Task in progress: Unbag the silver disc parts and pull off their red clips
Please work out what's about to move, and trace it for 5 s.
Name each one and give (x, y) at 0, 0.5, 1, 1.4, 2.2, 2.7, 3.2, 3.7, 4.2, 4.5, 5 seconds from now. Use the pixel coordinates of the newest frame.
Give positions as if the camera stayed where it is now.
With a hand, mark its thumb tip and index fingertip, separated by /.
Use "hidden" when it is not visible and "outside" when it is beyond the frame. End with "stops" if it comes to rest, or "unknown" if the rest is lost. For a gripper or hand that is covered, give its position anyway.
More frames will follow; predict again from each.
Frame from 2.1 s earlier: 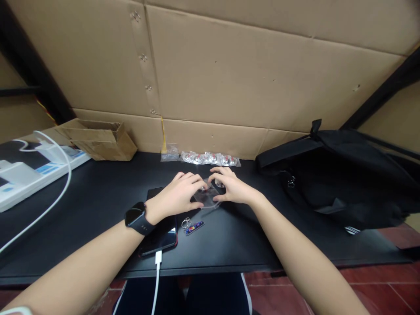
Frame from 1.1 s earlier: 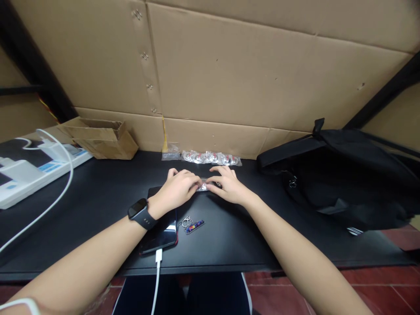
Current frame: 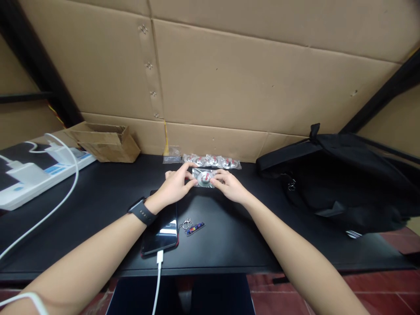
bagged silver disc with red clip: (203, 178) (214, 168) (203, 162) (201, 165) stops
silver metal disc: hidden (220, 185) hidden hidden (220, 184) (219, 185) (212, 179) (206, 178) stops
small red clip: hidden (184, 178) (184, 178) (184, 178) (195, 180) (198, 181) (200, 179) (205, 180) stops
left hand: (196, 181)/(197, 168) (179, 173)/(181, 166) (180, 179)/(182, 175) (182, 178)/(182, 179) (193, 179)/(192, 181) (196, 181)/(199, 182) (197, 178)/(197, 180) (203, 179)/(203, 180) stops
right hand: (209, 181)/(209, 187) (219, 172)/(220, 176) (210, 164)/(214, 165) (209, 167)/(211, 165) (222, 190)/(220, 180) (221, 191)/(218, 178) (210, 186)/(217, 169) (207, 188)/(216, 173) (205, 189)/(214, 176) (205, 188)/(213, 178) (206, 180)/(203, 184)

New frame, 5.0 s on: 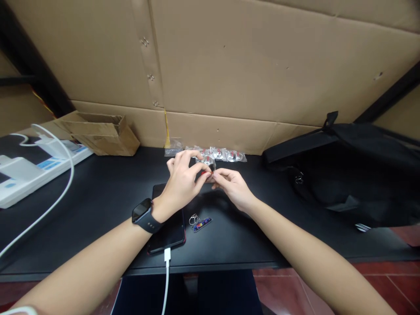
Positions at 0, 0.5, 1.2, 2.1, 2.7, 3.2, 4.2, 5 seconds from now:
silver metal disc: (212, 172) (208, 178) (207, 191) stops
silver metal disc: (227, 182) (227, 182) (227, 182) (226, 181) (231, 187) (230, 185) (217, 171) (212, 177)
small red clip: (211, 175) (211, 179) (207, 187) (207, 188) (207, 188) (207, 188) (207, 188) hidden
small red clip: hidden hidden hidden hidden (199, 177) (201, 176) (206, 173) (212, 178)
left hand: (207, 172)/(207, 172) (210, 184)/(209, 172) (186, 172)/(190, 171) (190, 173)/(188, 177) (197, 176)/(199, 177) (201, 173)/(200, 176) (208, 172)/(208, 173) (215, 180)/(214, 167)
right hand: (214, 174)/(209, 179) (212, 178)/(212, 183) (215, 187)/(215, 186) (229, 185)/(220, 172) (232, 193)/(219, 185) (231, 192)/(216, 179) (212, 187)/(216, 165) (215, 177)/(215, 181)

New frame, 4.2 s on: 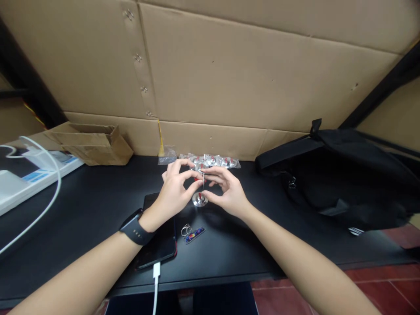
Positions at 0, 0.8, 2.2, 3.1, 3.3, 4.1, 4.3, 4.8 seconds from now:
clear plastic bag: (167, 156) (167, 156) (167, 156) (167, 156) (167, 156) (167, 156) (169, 157) (177, 172)
silver metal disc: (199, 200) (199, 200) (197, 198) (201, 180) (202, 179) (204, 183) (205, 185) (206, 187)
silver metal disc: (203, 179) (200, 184) (189, 189) (199, 180) (200, 179) (203, 183) (203, 185) (205, 187)
small red clip: (200, 196) hidden hidden (205, 178) (208, 178) (210, 183) (212, 184) (214, 185)
small red clip: (199, 180) (204, 185) (186, 184) (194, 178) (195, 178) (198, 184) (199, 187) (201, 189)
left hand: (200, 179)/(201, 180) (207, 187)/(206, 174) (184, 185)/(185, 188) (198, 178)/(195, 179) (197, 179)/(195, 180) (174, 170)/(173, 163) (175, 172)/(175, 166) (182, 186)/(181, 185)
right hand: (204, 194)/(207, 172) (207, 184)/(208, 188) (201, 195)/(200, 197) (201, 180)/(205, 179) (202, 181)/(203, 171) (205, 195)/(203, 171) (207, 194)/(203, 177) (212, 195)/(204, 182)

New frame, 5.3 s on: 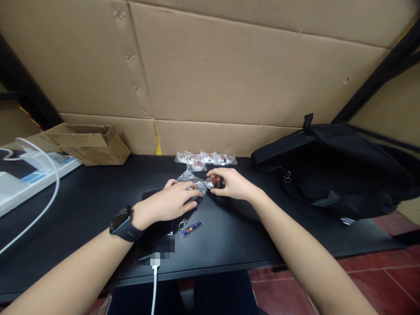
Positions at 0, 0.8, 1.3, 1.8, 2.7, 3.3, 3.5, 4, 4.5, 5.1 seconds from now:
clear plastic bag: (193, 182) (195, 186) (196, 185) (198, 190) (198, 178) (198, 184) (198, 185) (197, 181) (198, 183) (209, 176)
silver metal disc: (210, 182) (206, 190) (202, 190) hidden hidden hidden hidden hidden hidden hidden
silver metal disc: (209, 182) (205, 191) (202, 192) hidden hidden hidden hidden hidden hidden hidden
small red clip: (216, 179) (209, 187) (204, 187) hidden hidden hidden hidden hidden hidden hidden
left hand: (196, 202)/(204, 198) (200, 210)/(209, 201) (197, 210)/(208, 203) (194, 206)/(203, 205) (191, 183)/(188, 184) (192, 187)/(196, 183) (193, 187)/(194, 183) (188, 183)/(189, 183) (190, 184)/(188, 187) (188, 185)/(187, 188)
right hand: (213, 191)/(206, 178) (213, 197)/(206, 191) (210, 192)/(203, 183) (203, 183)/(202, 173) (207, 183)/(207, 184) (206, 183)/(208, 180) (209, 186)/(202, 181) (204, 183)/(203, 183) (206, 183)/(207, 184) (217, 176)/(218, 177)

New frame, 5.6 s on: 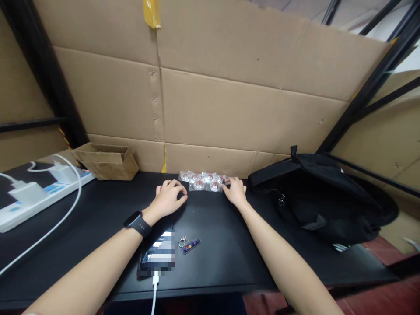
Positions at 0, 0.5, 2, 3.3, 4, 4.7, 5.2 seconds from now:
left hand: (186, 196)/(186, 196) (184, 195)/(183, 193) (188, 202)/(187, 194) (133, 226)/(137, 211) (134, 228)/(138, 213) (129, 239)/(134, 223) (129, 239)/(134, 224)
right hand: (224, 185)/(226, 184) (228, 198)/(227, 192) (227, 206)/(230, 198) (232, 222)/(230, 209) (237, 225)/(233, 213) (240, 228)/(235, 218) (240, 228)/(235, 219)

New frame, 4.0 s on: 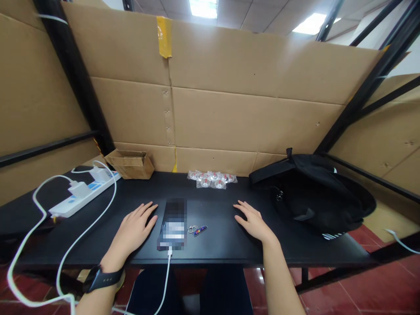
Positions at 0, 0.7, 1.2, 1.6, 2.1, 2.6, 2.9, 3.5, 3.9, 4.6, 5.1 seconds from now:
bagged silver disc with red clip: (203, 183) (203, 183) (203, 183) (203, 183) (203, 183) (203, 183) (203, 183) (202, 188) (209, 202) (209, 205) (207, 208)
left hand: (154, 217)/(156, 206) (152, 224)/(154, 213) (152, 225)/(154, 214) (151, 224)/(154, 215) (174, 190)/(175, 183) (177, 188)/(178, 181) (177, 188)/(178, 181) (177, 189)/(178, 182) (186, 188)/(189, 185) (200, 206)/(205, 204) (196, 218)/(200, 216)
right hand: (237, 216)/(234, 206) (239, 219)/(236, 211) (239, 218)/(236, 212) (239, 218)/(236, 212) (227, 205)/(231, 192) (225, 195)/(230, 184) (211, 189)/(206, 181) (208, 191)/(201, 186) (212, 191)/(212, 192) (209, 211)/(210, 193) (212, 197)/(213, 200)

